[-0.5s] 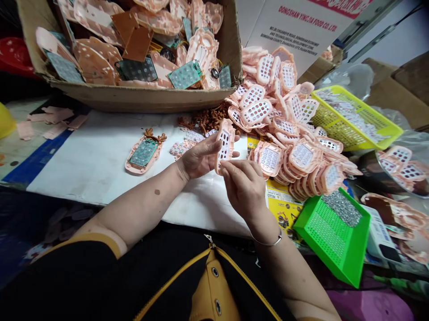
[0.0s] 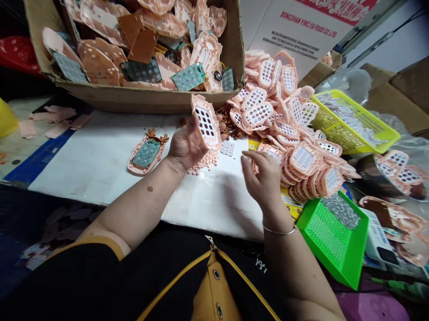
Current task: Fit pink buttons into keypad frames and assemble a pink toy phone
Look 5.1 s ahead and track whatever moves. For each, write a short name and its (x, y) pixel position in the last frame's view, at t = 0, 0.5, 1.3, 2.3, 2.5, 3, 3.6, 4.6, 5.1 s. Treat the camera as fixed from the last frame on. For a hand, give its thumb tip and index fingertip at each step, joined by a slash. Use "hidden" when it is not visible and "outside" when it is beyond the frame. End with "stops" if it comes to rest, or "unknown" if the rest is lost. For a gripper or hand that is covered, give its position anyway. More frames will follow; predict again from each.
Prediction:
pink toy phone front shell: (206, 123) (210, 127) (221, 141) (231, 154) (231, 153) (268, 148) (268, 162) stops
pink toy phone front shell: (259, 114) (259, 114) (259, 114) (259, 114) (259, 114) (259, 114) (259, 114) (235, 146) (209, 129)
white keypad button sheet: (228, 149) (234, 141) (249, 159) (233, 150) (231, 152) (268, 146) (268, 162) stops
left hand: (200, 113)/(213, 108) (207, 118)/(215, 120) (216, 133)/(233, 132) (234, 148)/(243, 145) (230, 147)/(240, 148) (230, 136)/(237, 139) (231, 135)/(232, 139) (218, 125)/(227, 140) (181, 107)/(207, 111)
right hand: (242, 162)/(238, 154) (237, 146)/(232, 150) (260, 150)/(257, 146) (238, 164)/(230, 151) (233, 168)/(226, 153) (262, 167)/(259, 155) (258, 134)/(258, 131) (244, 155)/(247, 153) (230, 151)/(226, 150)

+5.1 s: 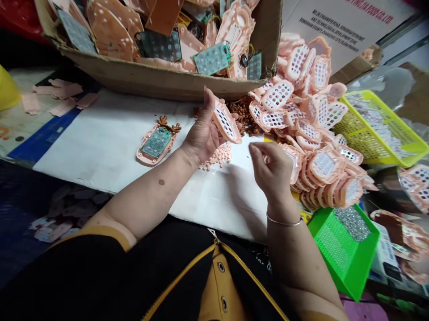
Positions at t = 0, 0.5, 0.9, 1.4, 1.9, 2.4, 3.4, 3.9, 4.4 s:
pink toy phone front shell: (226, 121) (216, 116) (225, 128) (242, 139) (242, 137) (240, 135) (224, 120) (216, 115) (212, 111)
left hand: (200, 92)/(227, 99) (195, 84)/(229, 100) (209, 97)/(239, 114) (245, 115)/(253, 125) (246, 130)/(253, 122) (238, 121)/(254, 120) (201, 93)/(233, 97) (195, 86)/(223, 93) (188, 83)/(219, 89)
right hand: (249, 148)/(243, 146) (233, 172)/(229, 174) (236, 174)/(232, 174) (243, 162)/(233, 161) (232, 175)/(234, 153) (231, 176)/(232, 157) (232, 158)/(224, 142) (238, 121)/(240, 116) (254, 126)/(259, 112)

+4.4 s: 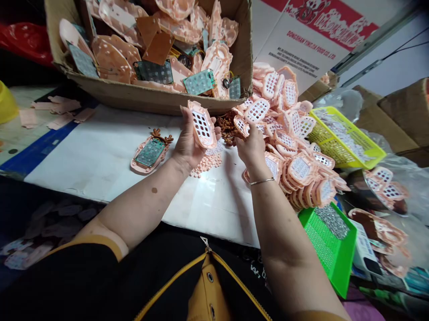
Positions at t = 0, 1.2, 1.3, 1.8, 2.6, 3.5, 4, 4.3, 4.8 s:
pink toy phone front shell: (202, 125) (223, 140) (218, 138) (219, 139) (234, 151) (231, 151) (226, 146) (233, 152) (239, 161)
white keypad button sheet: hidden (239, 148) (241, 150) (244, 153) (237, 151) (244, 157) (244, 157) (244, 160) (240, 158)
left hand: (181, 103)/(207, 108) (216, 123)/(230, 122) (205, 116)/(226, 120) (200, 106)/(233, 116) (229, 147)/(242, 138) (223, 139)/(241, 142) (215, 131)/(234, 136) (226, 143)/(241, 140) (244, 164)/(251, 151)
right hand: (240, 138)/(243, 126) (242, 151)/(244, 151) (247, 154)/(247, 156) (252, 159)/(249, 161) (244, 157)/(244, 154) (242, 156)/(245, 153) (251, 163)/(248, 160) (250, 157)/(253, 155) (248, 157)/(247, 160)

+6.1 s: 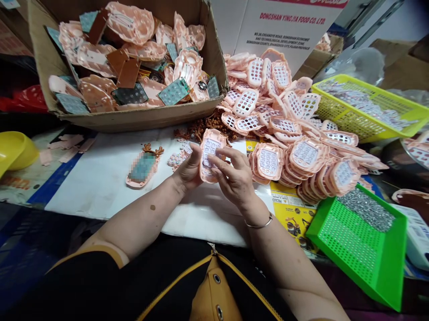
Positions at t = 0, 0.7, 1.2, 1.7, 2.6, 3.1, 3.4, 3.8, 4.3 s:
pink toy phone front shell: (211, 155) (212, 157) (207, 152) (204, 150) (211, 154) (206, 152) (203, 148) (209, 153) (206, 152)
white keypad button sheet: (210, 153) (212, 155) (206, 151) (204, 149) (209, 151) (206, 149) (203, 147) (208, 152) (206, 151)
left hand: (194, 132)/(225, 141) (203, 144)/(226, 147) (187, 131)/(218, 134) (181, 130)/(214, 129) (195, 134)/(222, 138) (189, 131)/(219, 138) (179, 130)/(210, 123) (190, 132)/(218, 134) (185, 128)/(217, 137)
right hand: (214, 170)/(207, 158) (214, 169)/(207, 163) (207, 187)/(203, 154) (206, 181)/(205, 156) (192, 186)/(200, 152) (196, 185)/(199, 156) (203, 181)/(212, 147) (198, 181)/(205, 151) (198, 182)/(205, 153)

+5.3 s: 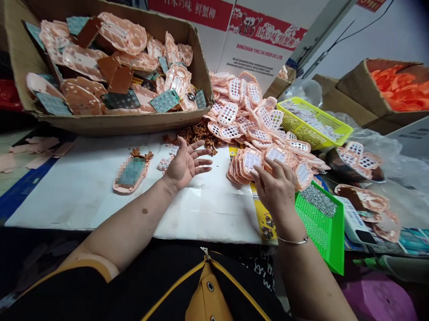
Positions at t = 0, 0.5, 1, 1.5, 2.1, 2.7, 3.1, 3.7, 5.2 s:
pink toy phone front shell: (251, 163) (234, 166) stops
pink toy phone front shell: (227, 114) (221, 115) (226, 124) (177, 142) (176, 144) (186, 150) (193, 155) (191, 153) (186, 150)
left hand: (178, 132)/(204, 143) (174, 134)/(194, 144) (195, 140)/(197, 143) (187, 141)/(184, 135) (158, 127)/(184, 127) (181, 137)/(193, 132) (194, 157)/(203, 137) (183, 141)/(198, 135) (179, 132)/(190, 137)
right hand: (254, 173)/(251, 169) (213, 132)/(215, 132) (236, 108)/(237, 122) (204, 152)/(204, 152) (208, 167)/(208, 167) (206, 163)/(209, 166) (201, 168)/(206, 177) (211, 160)/(211, 166) (216, 146)/(216, 151)

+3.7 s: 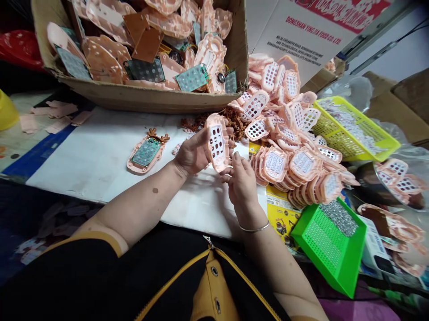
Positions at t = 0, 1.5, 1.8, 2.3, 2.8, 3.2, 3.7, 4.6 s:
pink toy phone front shell: (217, 143) (210, 138) (218, 150) (219, 152) (218, 151) (217, 146) (266, 151) (272, 167)
white keypad button sheet: hidden (234, 139) (239, 137) (237, 145) (217, 151) (216, 146) (266, 149) (272, 167)
left hand: (211, 126)/(226, 123) (205, 117)/(215, 123) (215, 127)/(226, 138) (215, 127)/(228, 141) (216, 128)/(224, 135) (211, 122)/(223, 131) (219, 125)/(232, 136) (214, 122)/(222, 130)
right hand: (235, 154)/(230, 159) (242, 139)/(239, 144) (247, 140)/(249, 141) (237, 148)/(240, 148) (232, 165)/(215, 150) (222, 172)/(213, 148) (263, 170)/(257, 157) unknown

